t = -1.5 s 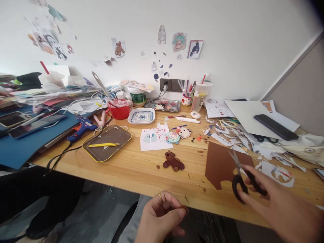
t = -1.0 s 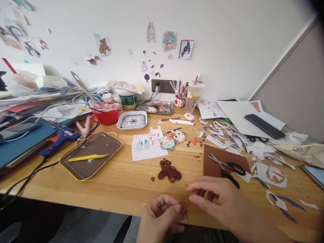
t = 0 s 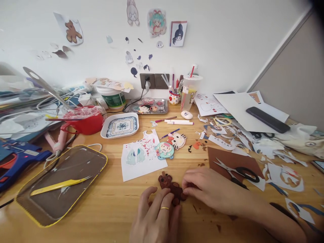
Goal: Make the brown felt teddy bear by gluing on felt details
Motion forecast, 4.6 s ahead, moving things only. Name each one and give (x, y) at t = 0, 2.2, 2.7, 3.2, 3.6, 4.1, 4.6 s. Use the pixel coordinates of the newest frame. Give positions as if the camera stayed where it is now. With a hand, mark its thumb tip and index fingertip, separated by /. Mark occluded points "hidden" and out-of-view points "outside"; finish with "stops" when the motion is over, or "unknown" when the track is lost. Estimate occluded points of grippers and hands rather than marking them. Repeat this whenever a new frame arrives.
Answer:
right hand: (185, 189)/(187, 195) (194, 189)/(189, 192) (190, 193)/(185, 199) (201, 178)/(194, 180) (207, 176)/(201, 178) (211, 173)/(205, 175) (190, 199)/(181, 197)

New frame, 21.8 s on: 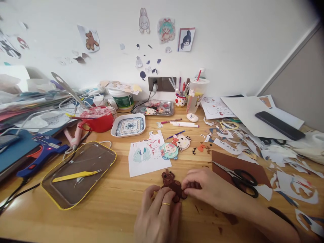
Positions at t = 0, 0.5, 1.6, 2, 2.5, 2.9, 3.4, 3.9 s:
small brown felt round piece: (154, 200) (154, 200) (154, 200) (154, 200) (154, 200) (154, 200) (154, 200) (161, 194)
left hand: (174, 200)/(175, 193) (173, 201)/(175, 193) (161, 201)/(164, 198) (160, 190)/(163, 180) (166, 182)/(169, 181) (149, 190)/(150, 184) (153, 200)/(156, 199) (154, 195)/(159, 198)
right hand: (187, 189)/(184, 196) (189, 194)/(184, 197) (186, 182)/(183, 187) (180, 182)/(176, 186) (180, 182)/(176, 186) (181, 170)/(177, 173) (172, 169)/(170, 173) (171, 167)/(170, 172)

